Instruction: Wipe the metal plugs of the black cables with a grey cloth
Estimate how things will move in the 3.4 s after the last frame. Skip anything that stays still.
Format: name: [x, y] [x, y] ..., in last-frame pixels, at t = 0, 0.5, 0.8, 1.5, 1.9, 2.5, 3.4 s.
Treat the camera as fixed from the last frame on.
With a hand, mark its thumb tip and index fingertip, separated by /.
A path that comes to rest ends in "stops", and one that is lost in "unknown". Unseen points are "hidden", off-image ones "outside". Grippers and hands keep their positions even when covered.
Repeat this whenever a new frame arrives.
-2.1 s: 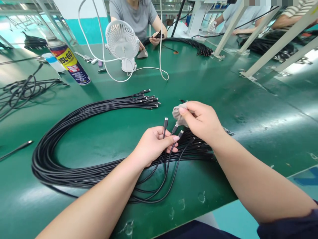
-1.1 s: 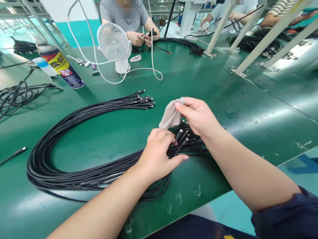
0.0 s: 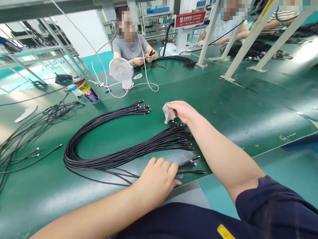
grey cloth: [168, 113] [169, 111] [173, 104] [171, 111] [170, 111] [170, 112] [167, 114]
large U-shaped bundle of black cables: [71, 150] [73, 151] [74, 150] [70, 152] [52, 144] stops
left hand: [177, 178]/[173, 172] [153, 145]/[146, 141] [149, 135]/[142, 137] [123, 159]/[123, 157] [123, 161]/[127, 158] [125, 163]/[134, 156] [137, 161]/[142, 156]
right hand: [164, 102]/[167, 105] [167, 101]/[168, 103] [172, 95]/[174, 96] [165, 99]/[170, 103] [165, 101]/[169, 104] [166, 100]/[169, 105] [163, 102]/[166, 107]

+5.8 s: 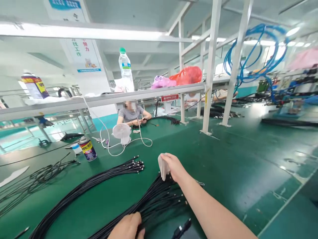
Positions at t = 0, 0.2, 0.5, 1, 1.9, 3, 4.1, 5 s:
grey cloth: [163, 166] [165, 165] [168, 163] [155, 185] [147, 196] [149, 194] [147, 194] [147, 196]
right hand: [159, 152]/[162, 158] [160, 153]/[163, 157] [167, 151]/[169, 154] [150, 175]/[152, 172] [142, 179]/[148, 184] [139, 184]/[147, 186] [141, 180]/[145, 184] [139, 184]/[145, 186]

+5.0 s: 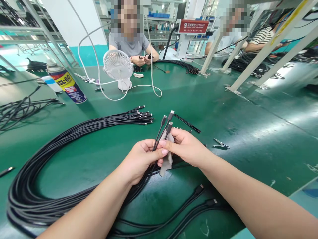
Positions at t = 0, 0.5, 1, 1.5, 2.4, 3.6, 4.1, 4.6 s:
grey cloth: [167, 157] [167, 159] [165, 155] [164, 158] [165, 157] [166, 153] [172, 141] [206, 116]
small bunch of black cables: [160, 142] [161, 143] [162, 142] [159, 140] [161, 141] [163, 144] [167, 146] [160, 142]
left hand: [175, 153]/[164, 152] [176, 155]/[165, 153] [166, 145]/[165, 156] [167, 146]/[164, 149] [167, 147]/[164, 151] [174, 151]/[168, 158] [180, 151]/[179, 155] [173, 146]/[171, 147]
right hand: [157, 143]/[160, 143] [157, 141]/[162, 143] [162, 131]/[164, 139] [159, 137]/[159, 143] [160, 137]/[159, 147] [162, 138]/[163, 145] [171, 131]/[170, 141] [218, 93]/[222, 105]

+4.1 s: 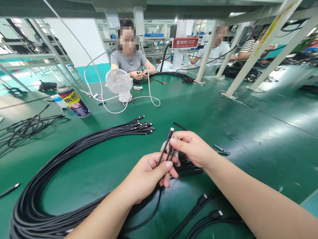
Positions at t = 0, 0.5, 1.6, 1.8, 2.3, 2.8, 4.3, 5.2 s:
grey cloth: [170, 150] [203, 123] stops
small bunch of black cables: [165, 155] [159, 151] [168, 159] [167, 156] [166, 162] [157, 161] [157, 158] [158, 158]
thin black pointed tool: [181, 127] [181, 127] [188, 123] [181, 136] [176, 138] [169, 136] [166, 140] [166, 140]
left hand: [178, 160]/[178, 163] [171, 155]/[170, 155] [179, 161]/[177, 169] [180, 161]/[177, 165] [178, 155]/[179, 165] [166, 149]/[166, 144] [164, 146]/[166, 149] [164, 146]/[167, 148]
right hand: [167, 141]/[168, 150] [210, 102]/[216, 113] [181, 121]/[180, 121] [169, 132]/[168, 132] [161, 145]/[160, 143] [167, 131]/[164, 134] [170, 138]/[165, 142] [172, 141]/[166, 142]

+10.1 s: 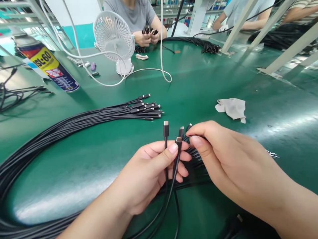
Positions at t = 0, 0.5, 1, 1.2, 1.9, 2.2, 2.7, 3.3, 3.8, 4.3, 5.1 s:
thin black pointed tool: [195, 137] [187, 142] [185, 144] [185, 144] hidden hidden hidden hidden [212, 139] [211, 144] [216, 133]
left hand: [182, 144]/[191, 148] [183, 144]/[191, 154] [187, 147]/[190, 157] [188, 147]/[190, 157] [187, 146]/[188, 159] [187, 146]/[186, 159] [186, 144]/[189, 156] [185, 145]/[190, 154] [179, 142]/[187, 145] [178, 141]/[188, 143] [181, 142]/[186, 142]
right hand: [196, 139]/[189, 141] [200, 141]/[189, 146] [197, 141]/[191, 149] [198, 142]/[190, 149] [199, 142]/[188, 145] [200, 143]/[185, 141] [199, 142]/[188, 145] [200, 142]/[185, 141] [196, 138]/[189, 141] [189, 143]/[186, 154] [195, 131]/[192, 136]

